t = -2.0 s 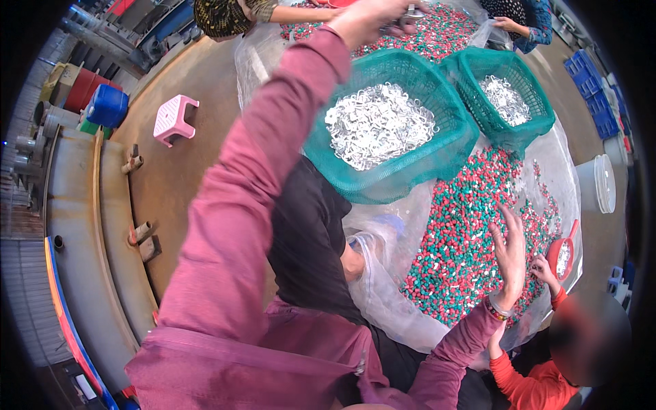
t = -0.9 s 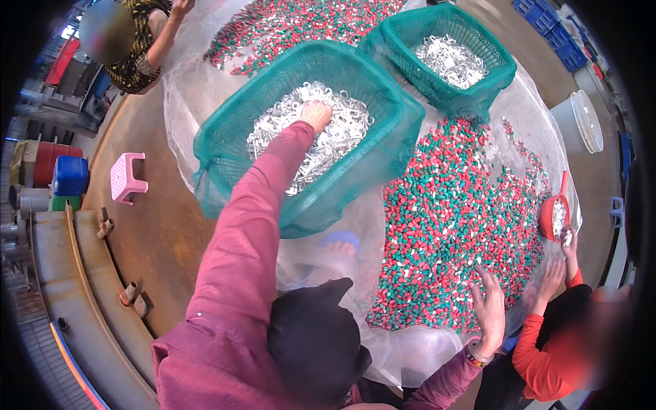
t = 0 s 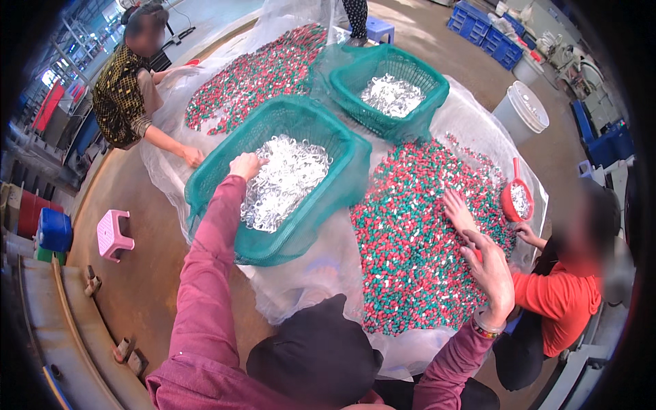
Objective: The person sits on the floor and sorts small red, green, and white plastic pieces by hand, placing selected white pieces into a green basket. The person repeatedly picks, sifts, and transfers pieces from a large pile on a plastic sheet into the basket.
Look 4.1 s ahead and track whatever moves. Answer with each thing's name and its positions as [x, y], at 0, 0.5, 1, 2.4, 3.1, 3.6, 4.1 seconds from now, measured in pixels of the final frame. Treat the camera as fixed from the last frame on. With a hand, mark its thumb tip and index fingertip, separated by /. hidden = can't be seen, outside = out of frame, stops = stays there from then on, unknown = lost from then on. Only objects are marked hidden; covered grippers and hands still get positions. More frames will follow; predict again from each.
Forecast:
green plastic basket with net liner: [387, 92] [387, 92] [389, 93] [424, 139] [350, 145] [258, 119] [402, 88]
batch of silvery-white buckle pieces: [393, 95] [393, 95] [393, 95] [423, 139] [305, 176] [208, 191] hidden
left hand: [270, 158]/[253, 161] [389, 223]/[399, 190] [359, 79]/[361, 69] [345, 170]/[342, 158] [310, 254]/[328, 245] [332, 280]/[353, 237] [373, 210]/[388, 209]
right hand: [466, 252]/[469, 232] [522, 150]/[524, 128] [436, 128]/[437, 125] [514, 140]/[507, 113] [368, 6]/[348, 3] [179, 17]/[178, 11] outside

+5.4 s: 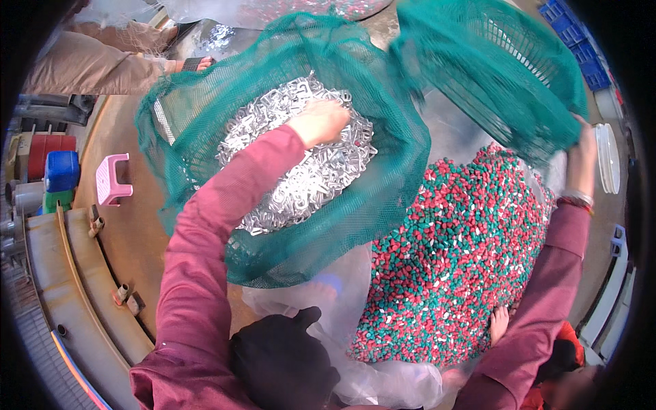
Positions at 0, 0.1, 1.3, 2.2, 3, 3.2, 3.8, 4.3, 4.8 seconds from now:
green plastic basket with net liner: [492, 74] [467, 58] [447, 62] stops
pile of red, green and white pellets: [451, 261] [451, 261] [451, 261] [453, 274] [443, 274] [436, 280] [427, 290] [426, 284] [436, 269]
left hand: [336, 137]/[334, 131] [312, 140]/[312, 133] [361, 136]/[362, 125] [377, 322]/[400, 333] [436, 309]/[448, 311] [372, 343]/[381, 357] [378, 317]/[379, 325] [403, 303]/[412, 306] [348, 286]/[369, 282]
right hand: [570, 105]/[567, 103] [525, 88]/[523, 88] [513, 349]/[510, 337] [528, 372]/[535, 353] [485, 398]/[487, 386] [481, 399]/[483, 387] [416, 378]/[418, 365] outside/[347, 407] [387, 409]/[381, 401]

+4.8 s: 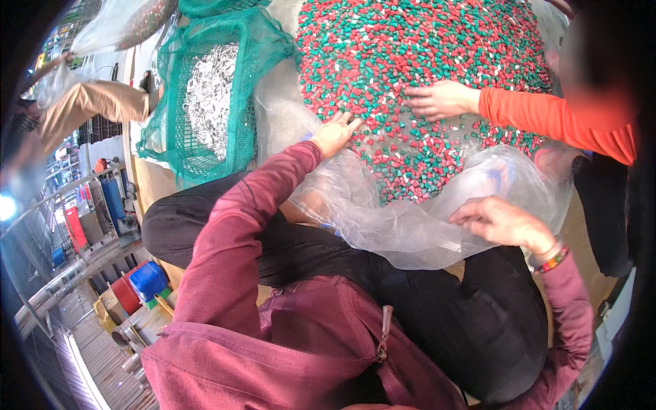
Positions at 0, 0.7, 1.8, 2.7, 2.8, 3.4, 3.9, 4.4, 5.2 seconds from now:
pile of red, green and white pellets: [420, 72] [415, 59] [416, 91] [411, 48] [412, 43] [408, 54] [415, 64] [421, 60] [417, 47]
left hand: [347, 140]/[359, 121] [359, 142]/[361, 130] [377, 213]/[388, 217] [306, 55]/[305, 49] [305, 58]/[304, 47] [417, 92]/[432, 72] [336, 87]/[353, 68] [200, 112]/[198, 106] outside
right hand: [468, 226]/[453, 219] [422, 100]/[422, 83] [434, 141]/[414, 122] [368, 38]/[363, 13] [361, 33]/[356, 13] [451, 137]/[433, 117] [471, 100]/[481, 91] [385, 153]/[374, 138] outside

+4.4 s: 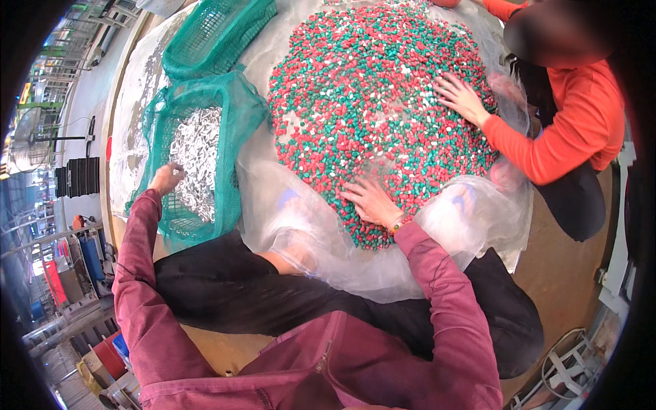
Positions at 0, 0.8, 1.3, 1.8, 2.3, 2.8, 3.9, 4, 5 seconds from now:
pile of red, green and white pellets: [379, 113] [374, 100] [376, 102] [372, 109] [376, 115] [378, 104] [380, 112] [380, 112] [371, 113]
left hand: [185, 175]/[182, 169] [343, 45]/[336, 37] [357, 155]/[374, 130] [359, 133]/[373, 119] [376, 76]/[382, 68] [398, 107]/[391, 96] [390, 90]/[395, 79] [387, 87]/[393, 75] [279, 127]/[292, 115]
right hand: [357, 202]/[345, 190] [400, 44]/[410, 39] [378, 153]/[379, 125] [387, 141]/[382, 127] [418, 147]/[414, 135] [403, 135]/[398, 129] [400, 146]/[392, 143] [400, 146]/[392, 143] [348, 158]/[336, 141]

